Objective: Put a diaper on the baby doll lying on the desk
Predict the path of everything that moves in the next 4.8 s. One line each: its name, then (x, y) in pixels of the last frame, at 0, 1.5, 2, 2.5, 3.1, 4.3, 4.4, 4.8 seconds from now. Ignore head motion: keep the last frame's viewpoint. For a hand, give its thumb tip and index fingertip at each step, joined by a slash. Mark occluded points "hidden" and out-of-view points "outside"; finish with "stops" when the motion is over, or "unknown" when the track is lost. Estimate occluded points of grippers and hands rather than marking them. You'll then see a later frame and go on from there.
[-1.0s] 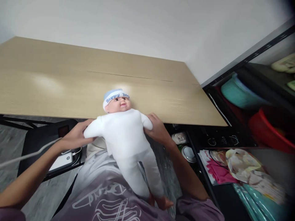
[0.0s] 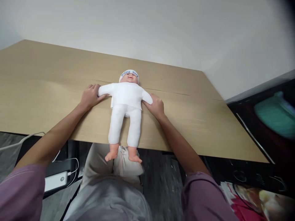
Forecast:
baby doll in white outfit: (127, 103) (127, 81) stops
white diaper with orange print: (126, 162) (126, 162) (126, 162) (126, 162) (127, 176) (121, 165) (121, 164) (118, 143)
left hand: (109, 95)/(101, 91) (101, 79)/(96, 79) (97, 77)/(95, 79) unknown
right hand: (143, 100)/(146, 97) (150, 88)/(153, 83) (156, 89)/(159, 86) (134, 167)/(134, 163) (134, 171)/(133, 165) (113, 138)/(116, 124) stops

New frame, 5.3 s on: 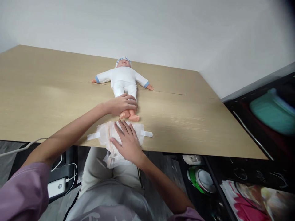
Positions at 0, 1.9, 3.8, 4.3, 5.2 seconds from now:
baby doll in white outfit: (124, 82) (122, 81) (124, 82) (124, 89) (121, 92)
white diaper with orange print: (118, 141) (120, 104) (125, 84) (124, 94) (121, 96)
left hand: (130, 113)/(136, 113) (111, 109)/(116, 104) (118, 72)/(116, 72) (118, 79)/(115, 82) (134, 96)/(135, 90)
right hand: (111, 138)/(113, 123) (137, 108)/(130, 106) (133, 75)/(132, 78) unknown

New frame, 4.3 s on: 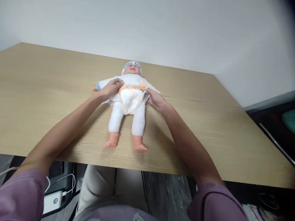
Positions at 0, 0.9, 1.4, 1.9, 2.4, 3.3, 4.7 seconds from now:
white diaper with orange print: (131, 99) (127, 101) (127, 101) (125, 101) stops
left hand: (125, 82)/(121, 85) (144, 103)/(144, 95) (143, 105)/(144, 92) (141, 104)/(144, 91) (141, 102)/(143, 88) (107, 99)/(102, 98) (120, 87)/(116, 91)

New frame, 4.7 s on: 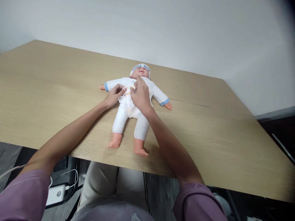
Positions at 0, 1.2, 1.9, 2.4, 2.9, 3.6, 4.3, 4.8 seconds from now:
baby doll in white outfit: (134, 98) (134, 98) (134, 98) (134, 98) (134, 98) (134, 98) (142, 119) outside
white diaper with orange print: (131, 102) (135, 103) (135, 103) (135, 104) (134, 104) (135, 104) (144, 128) outside
left hand: (128, 88)/(123, 91) (132, 114)/(123, 115) (130, 113)/(123, 111) (131, 114)/(126, 109) (131, 110)/(131, 106) (119, 101)/(116, 97) (121, 107)/(111, 104) outside
right hand: (133, 88)/(129, 78) (137, 118)/(137, 116) (136, 119)/(141, 112) (138, 118)/(141, 115) (140, 115)/(142, 116) (160, 110)/(159, 107) (158, 101)/(158, 97) (163, 206)/(154, 192)

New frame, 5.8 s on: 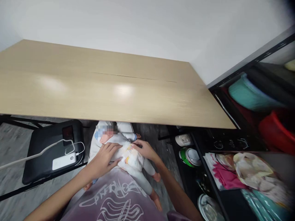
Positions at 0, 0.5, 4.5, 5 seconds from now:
baby doll in white outfit: (124, 157) (124, 157) (118, 161) (116, 160)
white diaper with orange print: (131, 160) (132, 160) (132, 141) (132, 141)
left hand: (120, 159)/(122, 148) (129, 153)/(128, 152) (137, 174)/(138, 161) (138, 174)/(137, 161)
right hand: (132, 145)/(132, 146) (134, 138)/(135, 142) unknown

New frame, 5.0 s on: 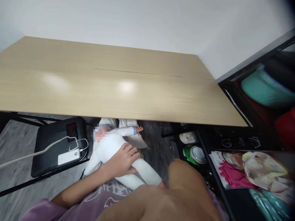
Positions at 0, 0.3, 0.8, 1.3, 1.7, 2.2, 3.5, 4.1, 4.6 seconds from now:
baby doll in white outfit: (119, 157) (118, 156) (121, 157) (118, 158) (124, 164) (129, 126) (124, 71) (124, 68) (122, 61)
left hand: (140, 171)/(140, 158) (139, 166)/(140, 158) (139, 170)/(142, 158) (100, 162)/(96, 154) (93, 164)/(89, 155) (106, 116)/(102, 110) (111, 67)/(105, 64) (106, 68)/(102, 62) (125, 130)/(124, 128)

